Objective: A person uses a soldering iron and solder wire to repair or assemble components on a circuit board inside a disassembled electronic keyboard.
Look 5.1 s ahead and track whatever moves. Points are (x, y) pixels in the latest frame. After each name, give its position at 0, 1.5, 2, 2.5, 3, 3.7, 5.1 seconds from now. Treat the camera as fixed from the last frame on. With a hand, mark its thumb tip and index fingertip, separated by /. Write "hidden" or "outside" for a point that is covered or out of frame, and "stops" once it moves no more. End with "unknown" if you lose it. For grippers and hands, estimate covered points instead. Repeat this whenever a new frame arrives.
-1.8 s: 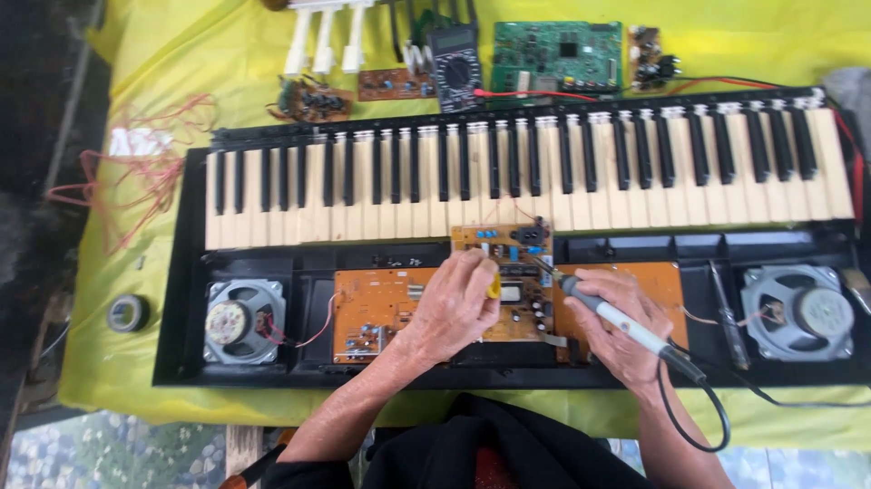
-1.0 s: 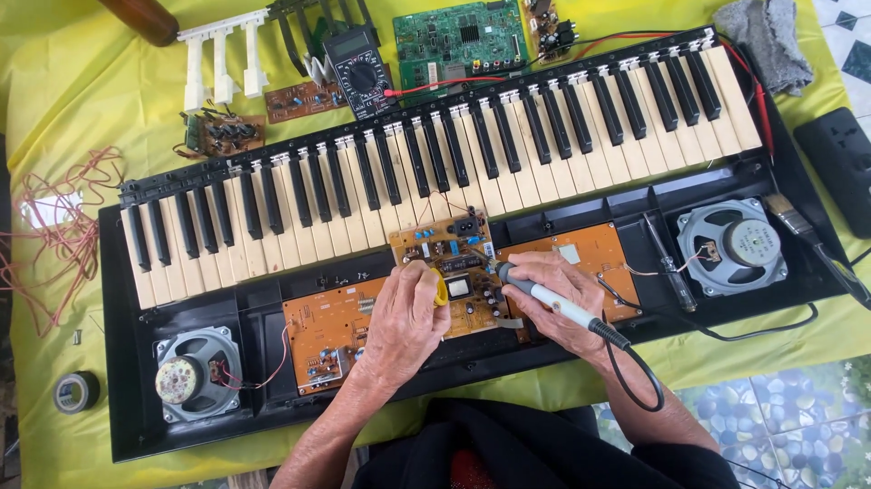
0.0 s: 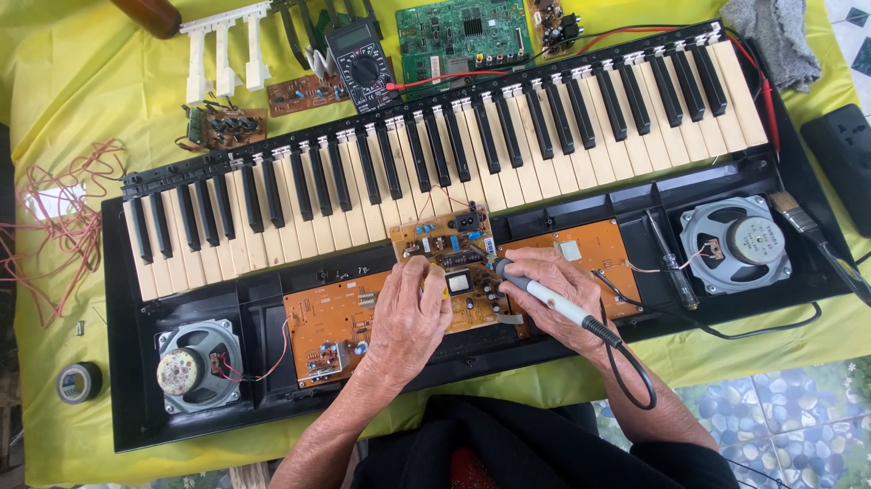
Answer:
white and grey soldering iron: (551, 299) (558, 300) (552, 299) (553, 299) (561, 299) (555, 319) (556, 290)
yellow solder wire spool: (445, 287) (446, 289) (446, 289) (447, 289) (444, 290) (457, 322) (417, 295)
left hand: (434, 290)/(437, 274) (437, 296)/(438, 274) (439, 297)/(439, 276) (441, 299)/(439, 276) (437, 302)/(439, 279) (465, 349)/(455, 298) (429, 316)/(399, 282)
right hand: (504, 282)/(506, 262) (498, 292)/(509, 268) (503, 283)/(507, 262) (499, 290)/(505, 260) (504, 284)/(511, 271) (500, 306)/(489, 288) (503, 303)/(505, 274)

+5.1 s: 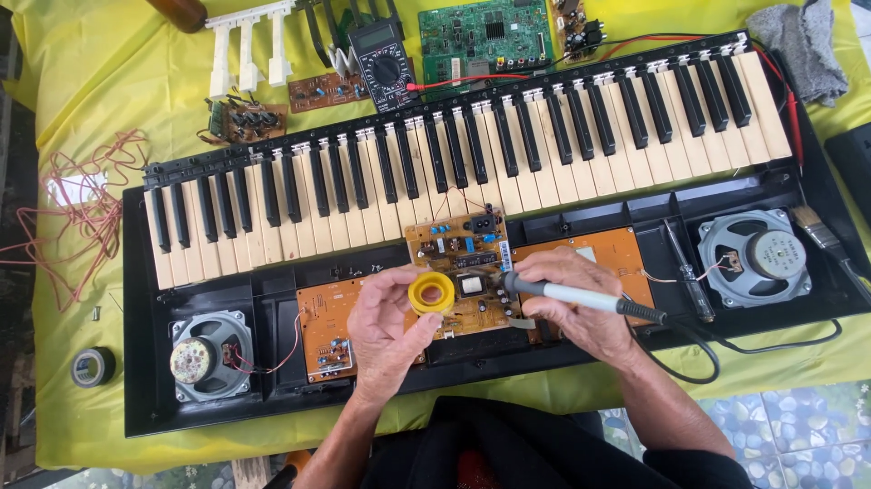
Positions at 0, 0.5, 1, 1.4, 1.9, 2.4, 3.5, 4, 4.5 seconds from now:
yellow solder wire spool: (431, 293) (433, 277) (449, 274) (454, 273) (451, 272) (452, 275) (457, 280) stops
left hand: (442, 315)/(414, 279) (447, 288)/(426, 264) (452, 284)/(449, 265) (453, 283)/(455, 264) (451, 281)/(450, 264) (451, 284)/(453, 268) (453, 289)/(460, 273) stops
right hand: (517, 306)/(520, 276) (522, 282)/(530, 264) (517, 282)/(527, 268) (513, 280)/(521, 266) (515, 284)/(526, 268) (513, 285)/(528, 270) (507, 282)/(521, 264) (505, 286)/(519, 266) (510, 280)/(524, 261)

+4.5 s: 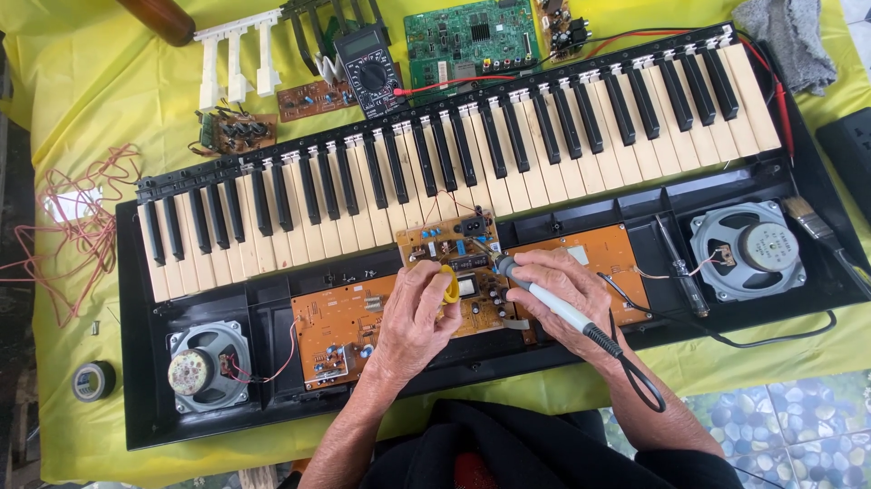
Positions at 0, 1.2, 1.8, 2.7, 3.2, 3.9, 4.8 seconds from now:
white and grey soldering iron: (553, 302) (552, 301) (557, 302) (605, 299) (572, 309) (563, 319) (579, 296)
yellow solder wire spool: (449, 284) (448, 284) (448, 286) (409, 306) (431, 315) (429, 321) (377, 305)
left hand: (446, 293)/(451, 277) (448, 294)/(449, 278) (448, 293)/(449, 279) (423, 325)/(401, 289) (434, 334)/(421, 297) (429, 335)/(423, 300) (384, 319)/(364, 291)
right hand: (500, 282)/(514, 263) (509, 272)/(520, 254) (503, 286)/(515, 266) (563, 280)/(557, 284) (511, 288)/(513, 281) (508, 296)/(511, 297) (522, 282)/(525, 283)

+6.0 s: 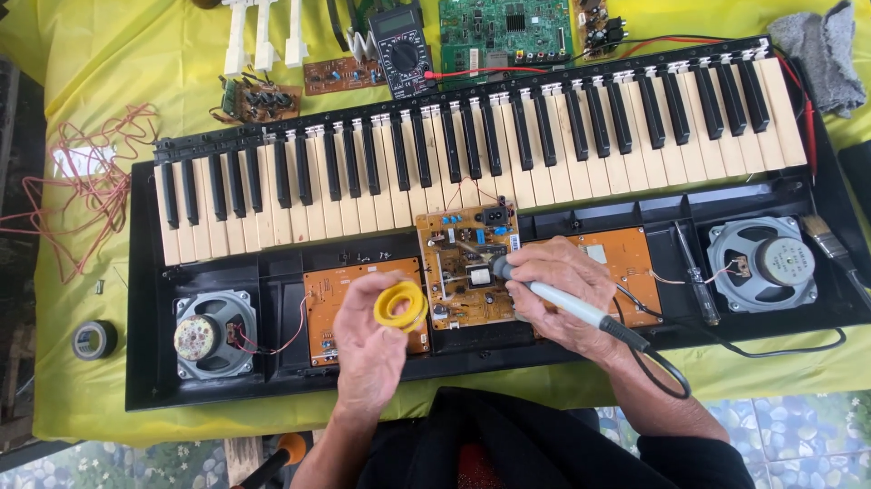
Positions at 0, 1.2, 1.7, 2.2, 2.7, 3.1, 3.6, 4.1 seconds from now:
white and grey soldering iron: (563, 300) (531, 320) (532, 306) (552, 303) (592, 285) (561, 277) (550, 302) (535, 303)
yellow solder wire spool: (400, 306) (467, 318) (446, 313) (429, 311) (384, 301) (415, 288) (436, 298) (440, 294)
left hand: (401, 326)/(389, 282) (458, 338)/(469, 300) (446, 335)/(451, 299) (428, 333)/(428, 297) (389, 318)/(378, 282) (432, 302)/(400, 275) (443, 303)/(423, 283) (446, 298)/(429, 280)
right hand: (506, 284)/(514, 271) (478, 314)/(472, 288) (480, 311)/(478, 285) (497, 297)/(500, 291) (537, 268)/(532, 267) (511, 269)/(513, 257) (498, 287)/(504, 275) (487, 285)/(491, 275)

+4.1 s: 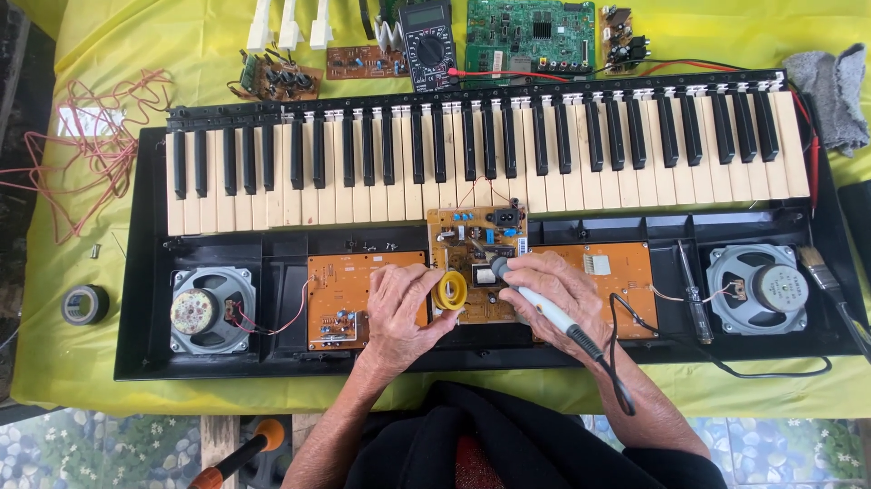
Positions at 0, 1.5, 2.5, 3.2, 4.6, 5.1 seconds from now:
white and grey soldering iron: (547, 307) (540, 313) (584, 301) (563, 299) (555, 297) (553, 296)
right hand: (500, 285)/(505, 276) (502, 295)/(503, 287) (540, 278)/(544, 275) (520, 278)/(523, 273) (511, 281)/(515, 270) (506, 277)/(516, 265)

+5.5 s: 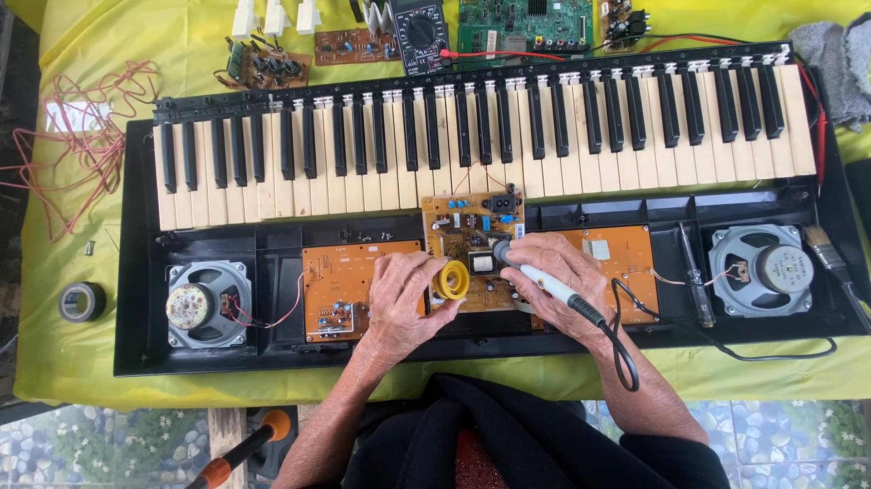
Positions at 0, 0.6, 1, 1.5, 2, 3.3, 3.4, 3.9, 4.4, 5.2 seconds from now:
white and grey soldering iron: (544, 281) (543, 281) (541, 284) (546, 282) (553, 286) (548, 282) (548, 283) (562, 282) (601, 271) (549, 243)
yellow solder wire spool: (450, 280) (444, 275) (441, 272) (430, 273) (442, 269) (432, 250) (432, 249) (413, 238) (448, 220) (423, 198)
left hand: (457, 288)/(444, 262) (452, 283)/(433, 258) (452, 279)/(430, 255) (442, 283)/(419, 259) (455, 279)/(433, 254) (444, 267)/(422, 238) (445, 267)/(423, 238) (429, 254)/(408, 225) (461, 239)/(446, 205) (433, 218)/(421, 185)
right hand: (499, 266)/(505, 252) (495, 265)/(504, 251) (496, 261)/(506, 247) (497, 266)/(506, 253) (506, 268)/(509, 259) (510, 265)/(515, 254) (510, 268)/(513, 242) (513, 271)/(519, 259) (550, 245)/(559, 236) (499, 224)/(514, 215)

